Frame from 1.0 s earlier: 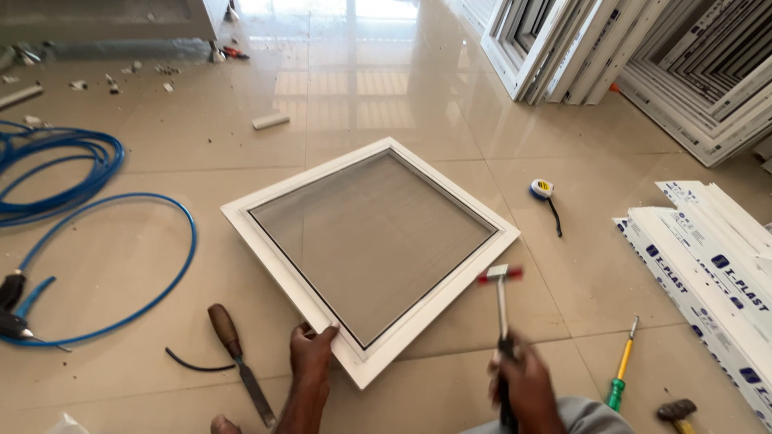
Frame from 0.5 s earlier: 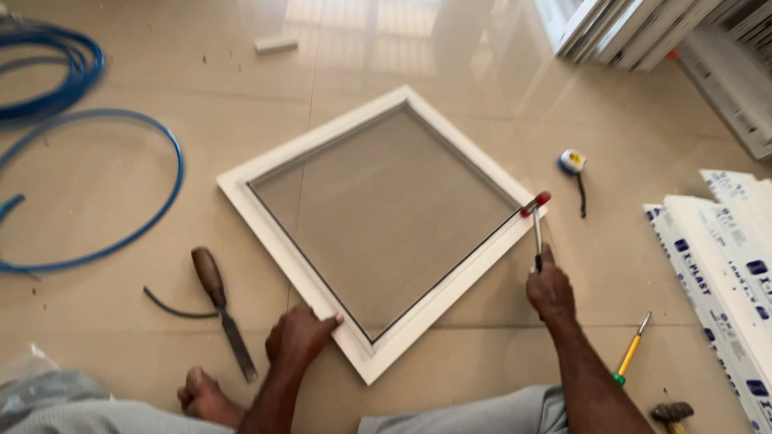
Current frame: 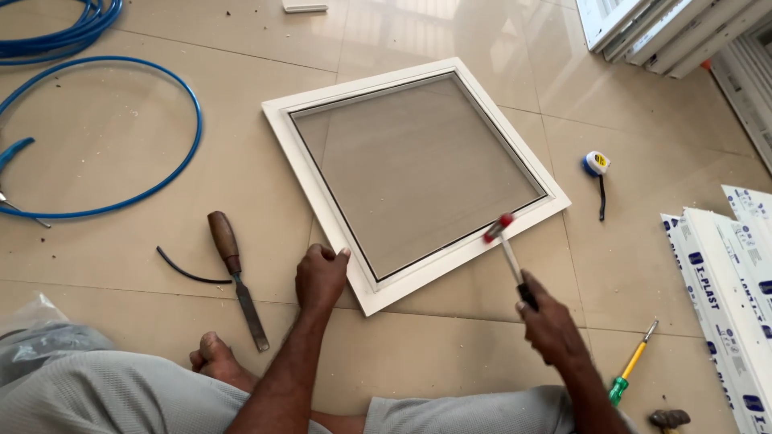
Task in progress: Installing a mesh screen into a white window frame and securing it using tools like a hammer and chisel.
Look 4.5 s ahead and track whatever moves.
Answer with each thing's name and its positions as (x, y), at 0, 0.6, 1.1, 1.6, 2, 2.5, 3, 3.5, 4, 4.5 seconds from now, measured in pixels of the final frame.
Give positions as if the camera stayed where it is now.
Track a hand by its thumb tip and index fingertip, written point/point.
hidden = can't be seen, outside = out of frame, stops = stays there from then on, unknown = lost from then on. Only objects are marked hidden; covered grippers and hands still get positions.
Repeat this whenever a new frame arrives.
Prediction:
white window frame with mesh screen: (415, 175) (399, 165) (400, 167) (396, 167) (399, 168) (404, 167) (398, 165) (412, 176) stops
red-tipped mallet with black grip: (519, 277) (468, 276) (415, 311) (413, 311) (413, 314) (428, 303) (498, 285) (498, 321) stops
left hand: (351, 254)/(334, 263) (363, 280)/(324, 251) (358, 284)/(325, 257) (353, 284)/(323, 257) (351, 285)/(323, 256) (348, 283)/(320, 254) (367, 291)/(352, 281) (340, 262)/(326, 259) (339, 266)/(335, 252) (354, 292)/(356, 280)
right hand: (521, 304)/(526, 271) (478, 307)/(477, 266) (441, 348)/(424, 300) (441, 351)/(421, 302) (445, 355)/(421, 308) (452, 343)/(442, 296) (519, 314)/(513, 288) (560, 330)/(577, 301) unknown

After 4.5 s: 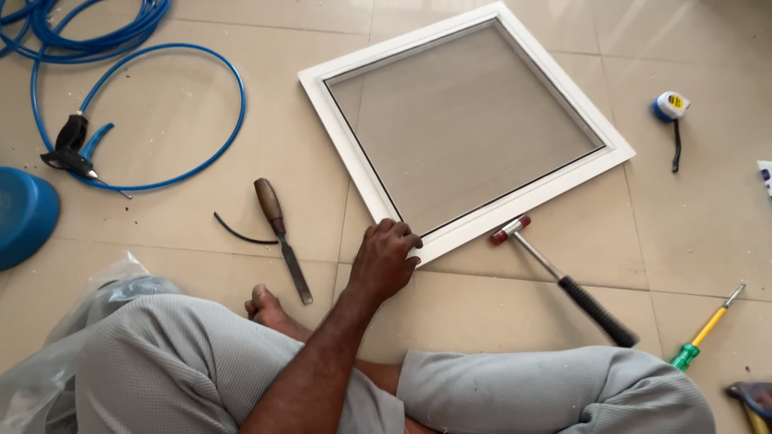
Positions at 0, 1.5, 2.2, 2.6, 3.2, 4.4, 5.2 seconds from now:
blue-handled scissors: hidden (461, 285) (449, 279) (455, 280) (468, 257) (447, 272) (491, 244)
left hand: (416, 259)/(417, 248) (427, 251)/(427, 248) (427, 248)/(427, 248) (380, 209)/(375, 201) (409, 269)/(400, 258) (407, 250)/(398, 249) (340, 202)/(329, 202)
right hand: (693, 338)/(685, 268) (479, 316)/(469, 275) (464, 306)/(454, 267) (467, 304)/(459, 263) (475, 290)/(481, 253) (464, 295)/(453, 259) (502, 272)/(497, 239)

